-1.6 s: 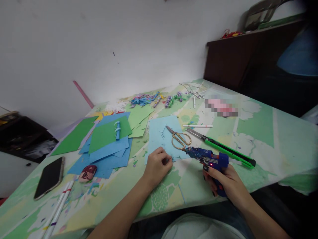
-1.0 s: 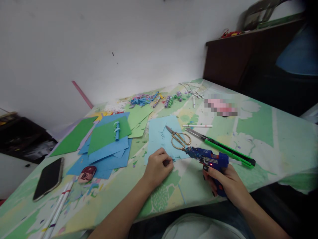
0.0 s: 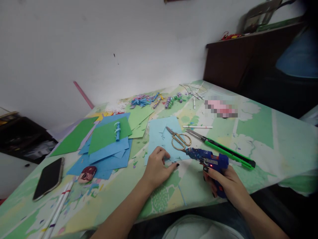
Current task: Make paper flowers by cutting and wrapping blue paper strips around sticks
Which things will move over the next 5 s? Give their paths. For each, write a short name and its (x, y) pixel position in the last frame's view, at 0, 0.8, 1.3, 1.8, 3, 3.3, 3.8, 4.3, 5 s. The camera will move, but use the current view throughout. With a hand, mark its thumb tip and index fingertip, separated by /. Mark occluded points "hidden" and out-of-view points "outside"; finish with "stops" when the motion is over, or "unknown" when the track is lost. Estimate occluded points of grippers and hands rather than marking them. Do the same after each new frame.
blue hot glue gun: (212, 162) (211, 163) (209, 163) (199, 166) (199, 165) stops
left hand: (176, 164)/(171, 160) (169, 161)/(172, 161) stops
right hand: (205, 169)/(206, 178) (205, 169)/(206, 178) (203, 170)/(206, 180) (198, 175)/(205, 188) (197, 175)/(202, 186) (196, 175)/(203, 186) (196, 175)/(203, 187) (196, 175)/(204, 188) (195, 174)/(200, 186)

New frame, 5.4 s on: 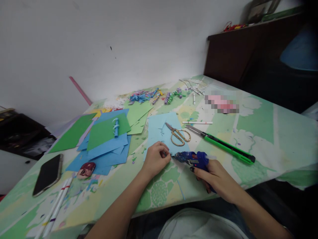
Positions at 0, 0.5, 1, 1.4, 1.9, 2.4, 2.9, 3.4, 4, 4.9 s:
blue hot glue gun: (196, 161) (215, 158) (283, 132) (277, 137) stops
left hand: (168, 155)/(170, 157) (168, 153)/(169, 157) (168, 156)/(170, 156) (169, 150)/(172, 151) (168, 150)/(170, 148) (172, 151)/(168, 147) (170, 148)/(168, 147) (173, 150)/(171, 149) stops
right hand: (193, 169)/(200, 182) (208, 163)/(205, 170) (266, 142)/(271, 144) (232, 142)/(229, 133) (173, 152)/(172, 153) (177, 154)/(176, 154) (177, 154)/(174, 151) (175, 157)/(176, 153) stops

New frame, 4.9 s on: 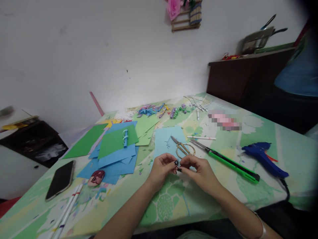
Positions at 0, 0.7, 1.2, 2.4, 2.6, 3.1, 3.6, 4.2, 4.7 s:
left hand: (179, 162)/(177, 161) (178, 162)/(178, 161) (178, 162)/(177, 161) (178, 167)/(181, 166) (178, 167)/(181, 167) (179, 167)/(182, 169) (179, 167)/(182, 168) (178, 167)/(181, 167) (179, 164)/(176, 157)
right hand: (181, 167)/(180, 166) (183, 163)/(182, 165) (182, 164)/(181, 165) (186, 163)/(183, 162) (186, 163)/(183, 162) (186, 163)/(183, 161) (187, 163)/(182, 161) (187, 164)/(179, 158) (186, 162)/(183, 161)

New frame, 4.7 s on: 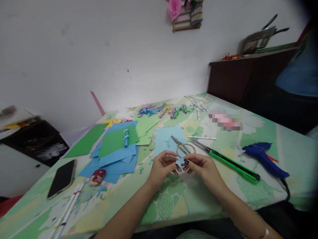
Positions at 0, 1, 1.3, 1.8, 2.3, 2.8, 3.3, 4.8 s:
left hand: (179, 164)/(176, 157) (181, 164)/(176, 162) (181, 165)/(179, 164) (181, 167)/(181, 166) (181, 166)/(180, 167) (179, 166)/(178, 168) (180, 165)/(177, 164) (178, 166)/(181, 166)
right hand: (186, 162)/(183, 160) (184, 166)/(180, 167) (184, 166)/(180, 166) (184, 167)/(181, 167) (184, 167)/(180, 167) (183, 166)/(183, 166) stops

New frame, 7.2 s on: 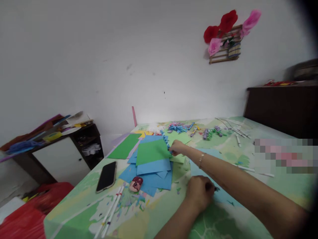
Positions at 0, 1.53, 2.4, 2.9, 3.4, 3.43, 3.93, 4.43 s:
blue hot glue gun: outside outside outside outside outside (311, 223) (269, 217) (266, 215)
small light blue paper piece: hidden (208, 157) (228, 168) (223, 167) (212, 159) (212, 159) (209, 160) (211, 162)
blue paper-wrapped stick: (166, 141) (229, 188) (235, 173) (232, 174) (211, 175) (209, 176) (200, 179) (200, 178)
left hand: (212, 188)/(217, 189) (211, 160)/(207, 160) (229, 170)/(230, 169) (225, 169)/(223, 169) (209, 160)/(211, 160) (209, 160)/(211, 161) (206, 162)/(208, 162) (207, 165)/(210, 163)
right hand: (167, 149)/(168, 150) (221, 213)/(225, 216) outside unknown

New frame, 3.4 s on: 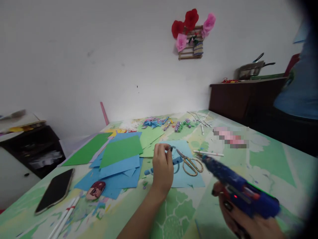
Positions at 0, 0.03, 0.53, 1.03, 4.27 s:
blue hot glue gun: (241, 189) (232, 189) (205, 192) (204, 191) (280, 178)
blue paper-wrapped stick: (168, 164) (166, 165) (160, 170) (159, 169) (169, 167)
right hand: (225, 196)/(214, 189) (220, 197)/(210, 191) (202, 204)/(202, 212) (202, 202)/(203, 212) (220, 172)/(218, 161)

